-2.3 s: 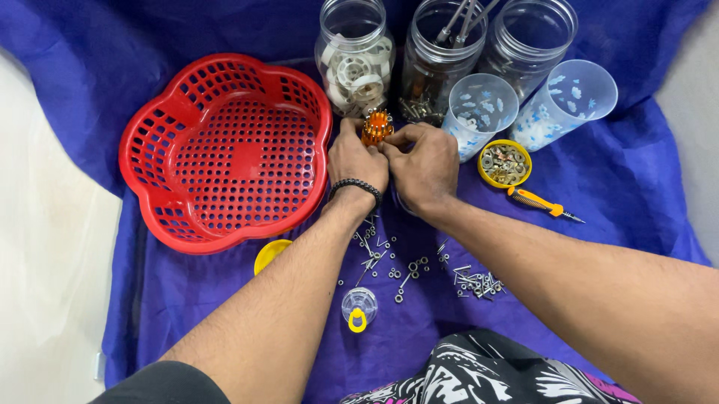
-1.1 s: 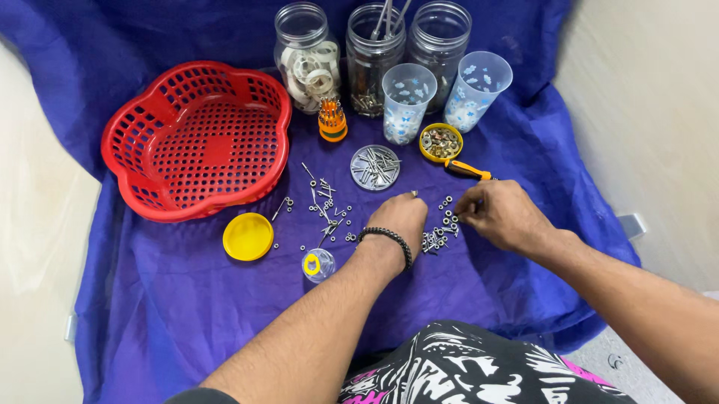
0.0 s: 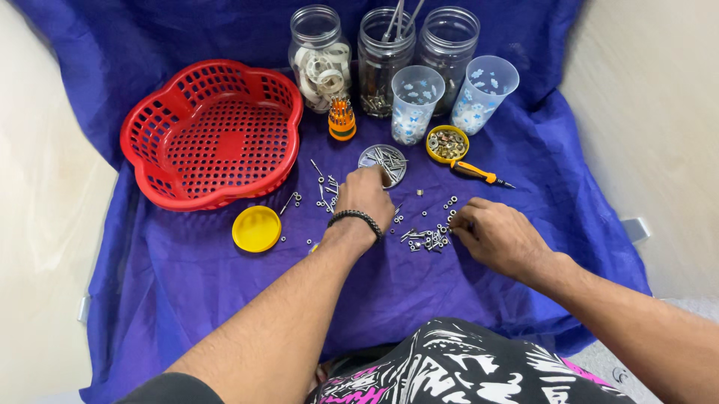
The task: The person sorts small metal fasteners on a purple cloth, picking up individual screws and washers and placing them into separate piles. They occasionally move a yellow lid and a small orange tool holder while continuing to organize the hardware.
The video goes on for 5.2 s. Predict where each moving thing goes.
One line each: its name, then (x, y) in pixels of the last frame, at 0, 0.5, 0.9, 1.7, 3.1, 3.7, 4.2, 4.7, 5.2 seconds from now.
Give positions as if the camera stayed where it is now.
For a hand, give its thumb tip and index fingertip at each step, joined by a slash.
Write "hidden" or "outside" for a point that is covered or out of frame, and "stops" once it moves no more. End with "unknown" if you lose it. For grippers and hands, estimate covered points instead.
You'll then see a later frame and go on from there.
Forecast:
left hand: (381, 191)/(384, 179) (353, 166)/(337, 141) (345, 148)/(314, 116) (350, 141)/(331, 116) (349, 155)/(327, 129) (429, 212)/(429, 208) (420, 231)/(426, 223) (379, 188)/(382, 183) (259, 218)/(237, 227)
right hand: (459, 234)/(457, 226) (425, 195)/(427, 188) (366, 143)/(362, 140) (354, 130)/(357, 124) (372, 165)/(363, 142) (469, 231)/(470, 218) (460, 205)/(461, 204) (406, 209)/(404, 215) (337, 203)/(337, 211)

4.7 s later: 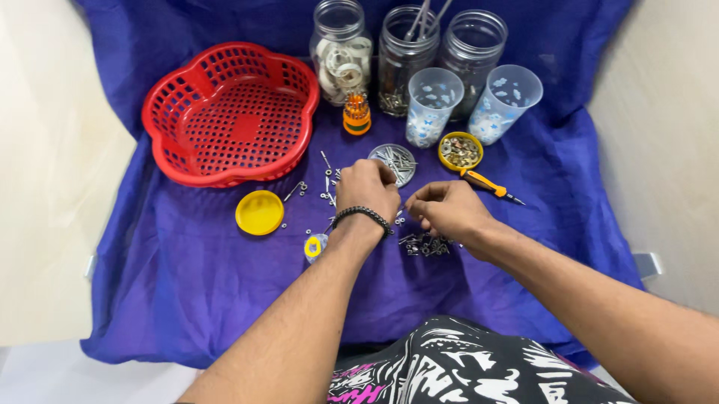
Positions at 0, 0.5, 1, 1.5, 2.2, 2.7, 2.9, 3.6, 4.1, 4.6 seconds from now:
shallow yellow lid: (259, 212) (274, 206) (295, 210) (407, 192) (471, 190) (464, 190) stops
left hand: (388, 182)/(392, 178) (270, 200)/(248, 206) (276, 212)/(267, 215) (387, 190)/(384, 189) (438, 217)/(439, 211) (434, 202)/(435, 196) (426, 196)/(425, 189) (445, 207)/(436, 188) (461, 231)/(455, 221) (453, 229)/(451, 222)
right hand: (412, 205)/(410, 212) (345, 193)/(345, 201) (351, 197)/(354, 206) (427, 191)/(431, 206) (490, 193)/(493, 200) (481, 195)/(491, 206) (482, 191)/(493, 204) (484, 178)/(481, 167) (483, 219)/(485, 205) (481, 206)/(485, 197)

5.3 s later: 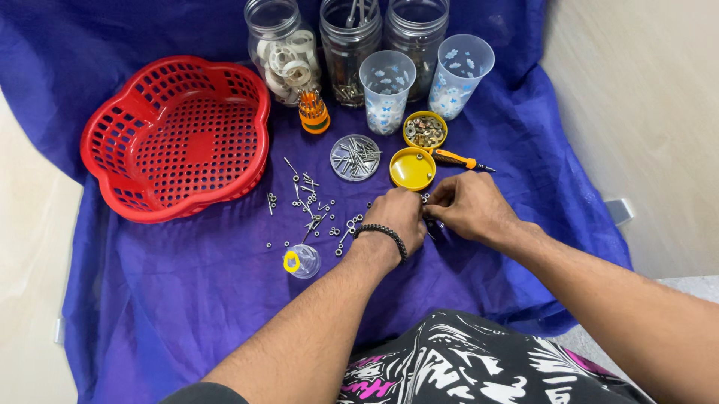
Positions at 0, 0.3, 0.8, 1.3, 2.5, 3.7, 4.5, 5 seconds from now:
left hand: (416, 224)/(413, 213) (418, 223)/(415, 216) (411, 180)/(407, 166) (415, 198)/(418, 195) (411, 166)/(402, 151) (414, 194)/(403, 184) (405, 186)/(401, 181) (412, 181)/(394, 165)
right hand: (430, 211)/(435, 203) (435, 216)/(441, 210) (434, 184)/(438, 178) (436, 217)/(440, 209) (437, 186)/(437, 174) (434, 182)/(436, 177) (434, 233)/(429, 222) (435, 223)/(435, 217)

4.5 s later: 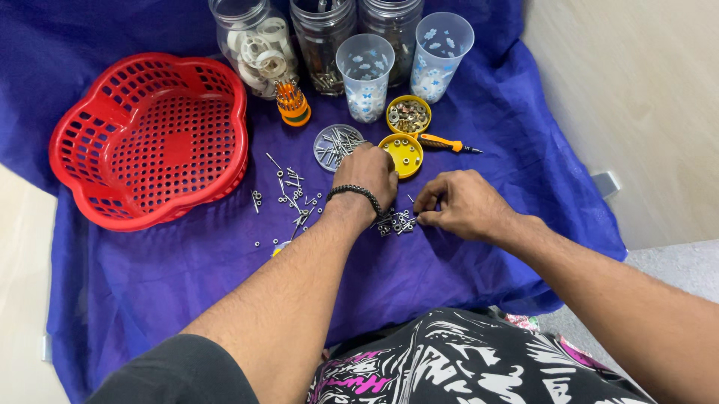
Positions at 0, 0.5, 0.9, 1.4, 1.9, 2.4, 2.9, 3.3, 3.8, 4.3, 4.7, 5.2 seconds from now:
left hand: (392, 174)/(387, 169) (399, 169)/(380, 154) (401, 144)/(386, 145) (382, 196)/(383, 185) (376, 194)/(383, 183) (381, 196)/(384, 192) (386, 195)/(388, 185) (383, 191)/(389, 181) (376, 186)/(373, 176) (388, 203)/(382, 178) (377, 204)/(381, 193) (394, 212)/(391, 198)
right hand: (423, 221)/(418, 210) (424, 211)/(424, 204) (422, 196)/(429, 193) (421, 152)/(423, 140) (430, 202)/(426, 193) (409, 198)/(403, 188) (424, 152)/(422, 139) (420, 200)/(412, 190) (420, 213)/(423, 202) (420, 179)/(424, 170) (404, 167)/(406, 157) (404, 224)/(407, 211)

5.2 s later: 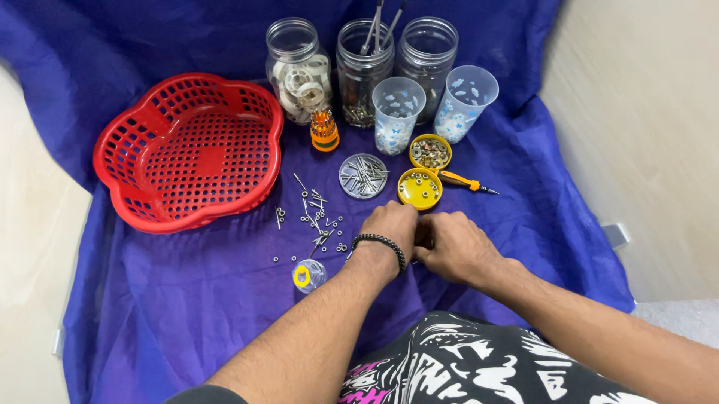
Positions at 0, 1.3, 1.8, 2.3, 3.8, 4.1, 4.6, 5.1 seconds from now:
left hand: (409, 240)/(406, 226) (413, 195)/(410, 188) (419, 195)/(415, 192) (418, 197)/(413, 190) (405, 252)/(390, 216) (401, 240)/(403, 227) (408, 249)/(403, 230) (411, 217)/(401, 217)
right hand: (419, 251)/(421, 240) (434, 239)/(437, 232) (425, 224)/(437, 216) (432, 219)/(432, 211) (433, 241)/(433, 228) (430, 232)/(430, 225) (436, 222)/(440, 220) (446, 215)/(446, 216)

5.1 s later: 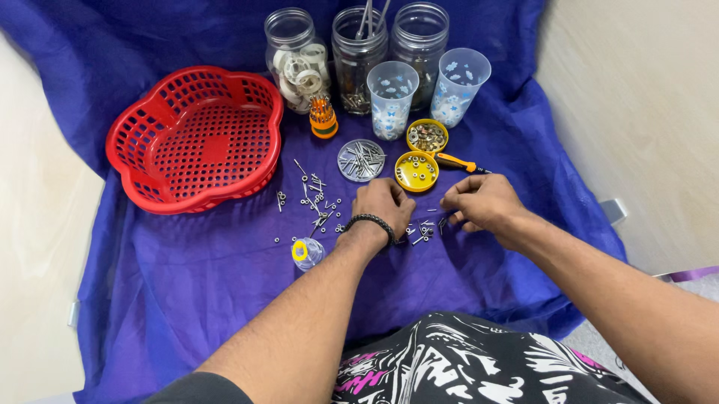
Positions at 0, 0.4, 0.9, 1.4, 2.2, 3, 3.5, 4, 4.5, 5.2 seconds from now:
left hand: (410, 203)/(400, 204) (419, 177)/(413, 177) (399, 203)/(395, 198) (394, 218)/(401, 215) (397, 223)/(400, 208) (407, 228)/(400, 218) (400, 230)/(400, 219) (397, 233)/(394, 219) (391, 209)/(383, 193) (391, 229)/(393, 220)
right hand: (445, 201)/(446, 203) (436, 187)/(439, 181) (440, 200)/(441, 194) (436, 238)/(433, 226) (443, 222)/(438, 219) (435, 228)/(434, 222) unknown

